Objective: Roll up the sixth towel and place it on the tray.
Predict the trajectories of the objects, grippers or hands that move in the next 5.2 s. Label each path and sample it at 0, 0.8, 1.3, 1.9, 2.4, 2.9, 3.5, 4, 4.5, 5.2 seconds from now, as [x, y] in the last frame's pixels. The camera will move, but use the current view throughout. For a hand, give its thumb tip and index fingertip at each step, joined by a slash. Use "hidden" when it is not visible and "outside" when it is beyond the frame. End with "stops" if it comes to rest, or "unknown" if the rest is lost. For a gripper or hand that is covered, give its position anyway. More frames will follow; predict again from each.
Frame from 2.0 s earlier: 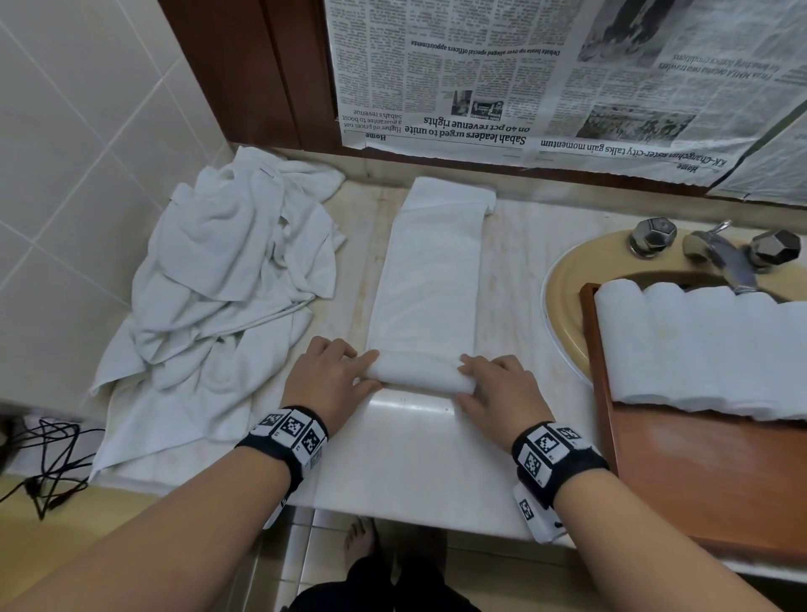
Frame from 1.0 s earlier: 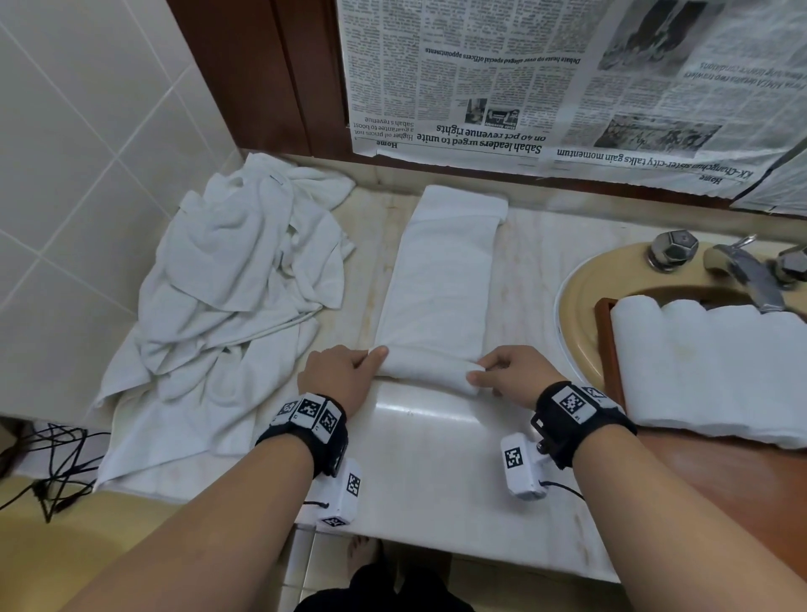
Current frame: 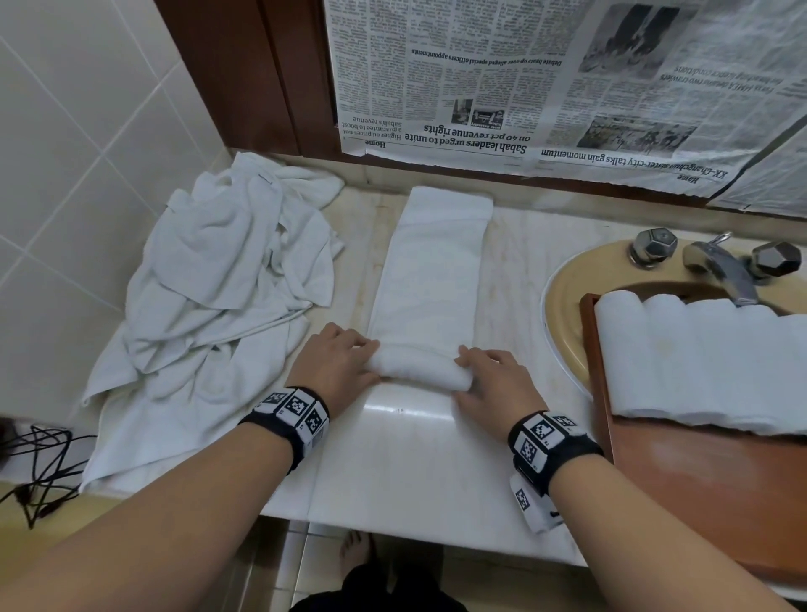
white hand towel: [429, 294] [411, 324] [411, 318] [411, 315] [411, 318] [409, 324] [411, 319] [409, 316] [409, 311] [410, 306]
left hand: [376, 393]/[371, 360] [367, 409]/[365, 387] [361, 384]/[352, 411] [369, 387]/[367, 380] [381, 405]/[365, 386] [369, 387]/[362, 375] [370, 364]/[363, 359] [377, 390]/[362, 363] [368, 362]/[361, 366] [376, 354]/[368, 349]
right hand: [461, 388]/[459, 350] [457, 424]/[443, 399] [457, 404]/[463, 391] [457, 396]/[456, 389] [447, 420]/[454, 385] [448, 401]/[450, 386] [452, 384]/[454, 378] [446, 392]/[448, 367] [444, 372]/[458, 373] [440, 370]/[450, 348]

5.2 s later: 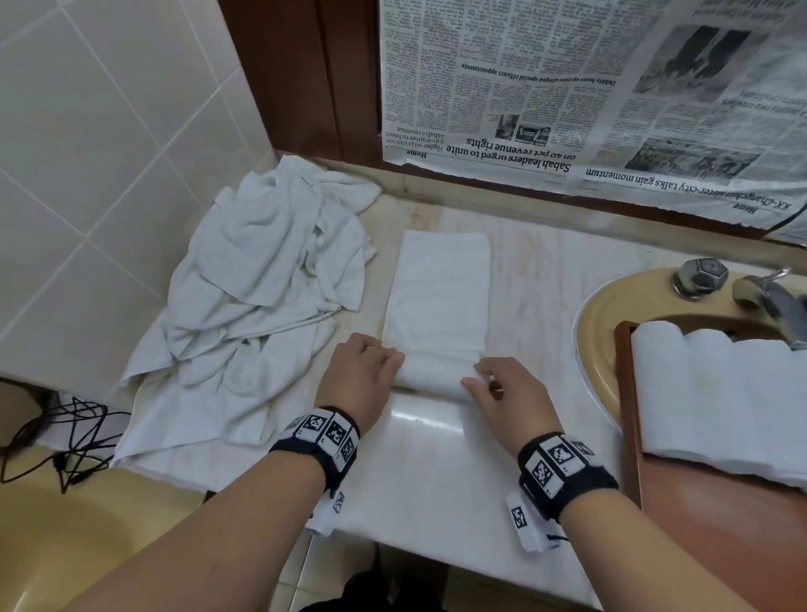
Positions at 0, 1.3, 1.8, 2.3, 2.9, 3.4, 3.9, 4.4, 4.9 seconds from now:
white hand towel: [438, 318] [436, 331] [440, 325] [440, 321] [433, 339] [429, 343] [431, 338] stops
left hand: [399, 363]/[392, 357] [390, 365]/[384, 355] [393, 340]/[371, 370] [397, 339]/[387, 344] [389, 393]/[381, 364] [381, 376]/[374, 383] [390, 348]/[368, 361] [387, 397]/[384, 354] [388, 360]/[386, 339]
right hand: [463, 386]/[475, 364] [461, 401]/[473, 391] [465, 372]/[487, 389] [466, 371]/[470, 363] [461, 421]/[469, 386] [461, 396]/[467, 388] [468, 369]/[482, 351] [460, 405]/[475, 369] [472, 370]/[470, 356]

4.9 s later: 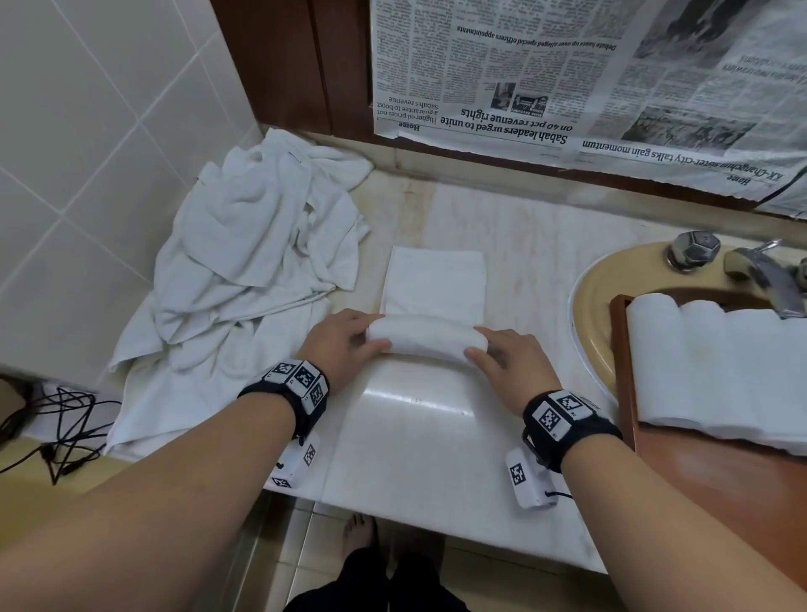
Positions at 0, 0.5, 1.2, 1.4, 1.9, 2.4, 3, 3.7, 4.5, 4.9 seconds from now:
white hand towel: [431, 313] [433, 304] [435, 300] [436, 314] [442, 355] [445, 343] [444, 341] [443, 339] [443, 320] [446, 321]
left hand: [387, 338]/[384, 317] [386, 305]/[362, 337] [396, 304]/[387, 293] [399, 350]/[387, 307] [401, 373]/[391, 343] [400, 325]/[374, 366] [403, 318]/[400, 321] [409, 341]/[394, 317] [403, 298]/[382, 334] [405, 300]/[397, 302]
right hand: [471, 346]/[468, 333] [475, 314]/[488, 345] [466, 328]/[478, 314] [468, 360]/[481, 329] [482, 387]/[489, 362] [492, 347]/[496, 368] [494, 342]/[492, 340] [482, 351]/[487, 327] [480, 297]/[493, 323] [492, 306]/[492, 313]

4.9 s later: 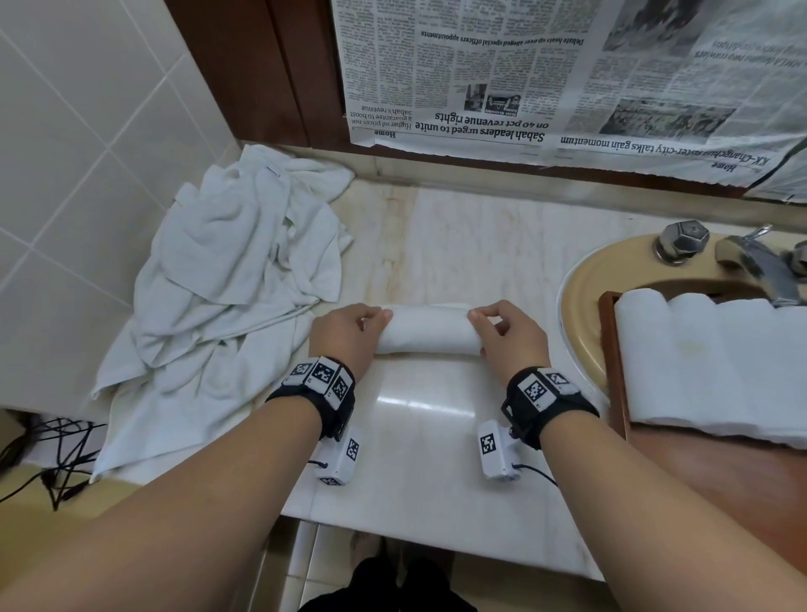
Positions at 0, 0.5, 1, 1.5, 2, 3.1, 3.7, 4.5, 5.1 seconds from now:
white hand towel: [429, 329] [430, 381] [424, 395] [423, 370] [429, 375] [725, 459] [733, 457] [719, 461] [715, 450]
left hand: [386, 310]/[379, 312] [390, 407]/[376, 361] [377, 405]/[376, 408] [366, 355]/[358, 402] [376, 343]/[373, 369] [702, 413]/[651, 443] [689, 409]/[673, 448] [716, 495]/[648, 418] [690, 443]/[623, 399]
right hand: [474, 311]/[474, 318] [472, 403]/[479, 359] [470, 384]/[475, 389] [455, 337]/[463, 364] [466, 362]/[473, 377] [801, 458]/[772, 447] [802, 448]/[787, 452] outside/[803, 452] outside

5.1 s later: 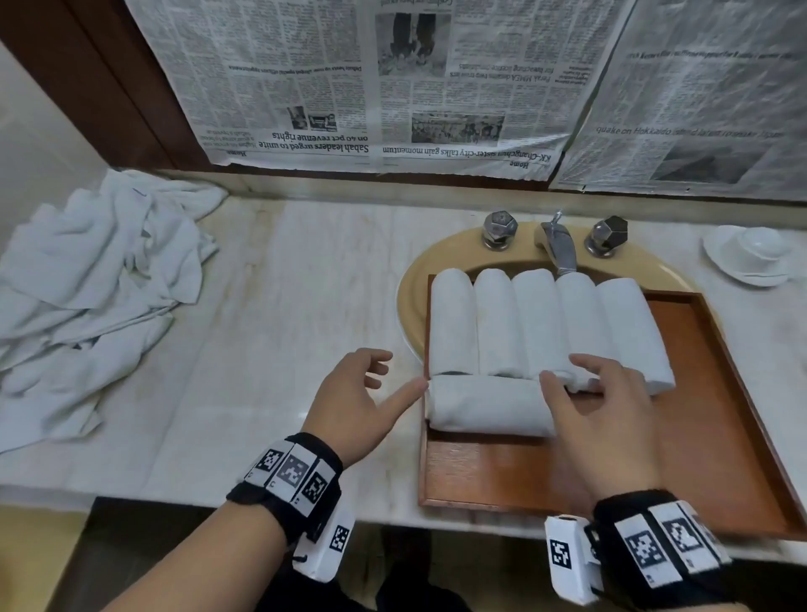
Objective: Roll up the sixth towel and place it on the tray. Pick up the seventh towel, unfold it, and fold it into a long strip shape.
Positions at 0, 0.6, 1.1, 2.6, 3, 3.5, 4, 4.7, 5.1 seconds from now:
white hand towel: [61, 252] [61, 252] [61, 252] outside outside [51, 512] [48, 543] [57, 545] [92, 552]
left hand: [416, 377]/[387, 353] [52, 340]/[30, 334] [53, 340]/[12, 307] unknown
right hand: [543, 375]/[562, 355] [151, 306]/[160, 281] [71, 308]/[81, 286] outside [42, 345]/[107, 352] outside outside [32, 497]/[16, 501] [53, 508]/[70, 502]

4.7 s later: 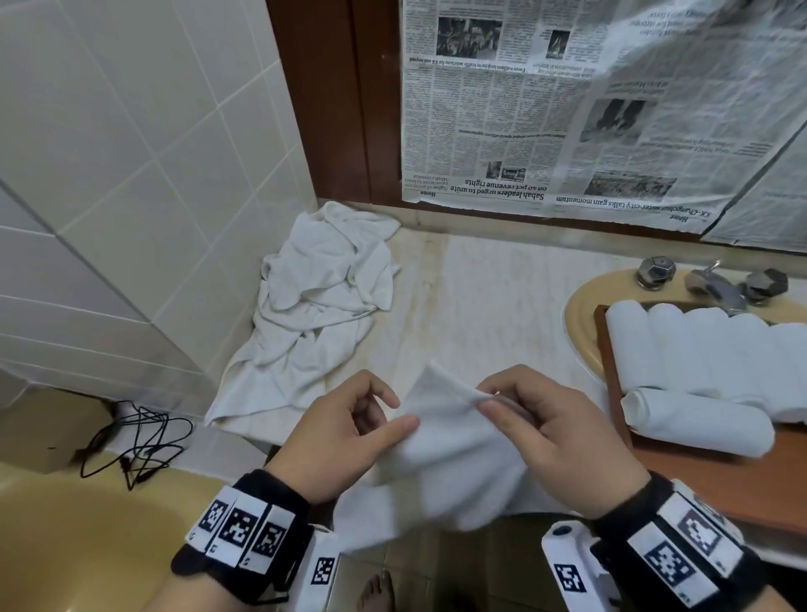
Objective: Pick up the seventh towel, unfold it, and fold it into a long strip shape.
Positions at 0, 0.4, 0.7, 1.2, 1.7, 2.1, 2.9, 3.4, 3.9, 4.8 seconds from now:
white hand towel: [441, 461] [459, 472] [492, 477] [485, 476] [492, 489] [502, 419] [485, 344] [486, 368] [479, 357] [453, 318]
left hand: [416, 422]/[397, 405] [422, 419]/[417, 421] [409, 406]/[415, 402] [368, 402]/[374, 400] [378, 432]/[381, 432] [394, 326]/[392, 327] [429, 227]/[425, 232] [481, 268]/[473, 264] [590, 361]/[563, 367] [468, 311]/[470, 322]
right hand: [483, 409]/[477, 410] [468, 426]/[466, 426] [544, 453]/[549, 456] [622, 494]/[624, 499] [622, 524]/[623, 525] [629, 364]/[632, 367] [563, 243]/[568, 244] [564, 267]/[567, 274] [576, 262]/[578, 270] [507, 212]/[505, 223]

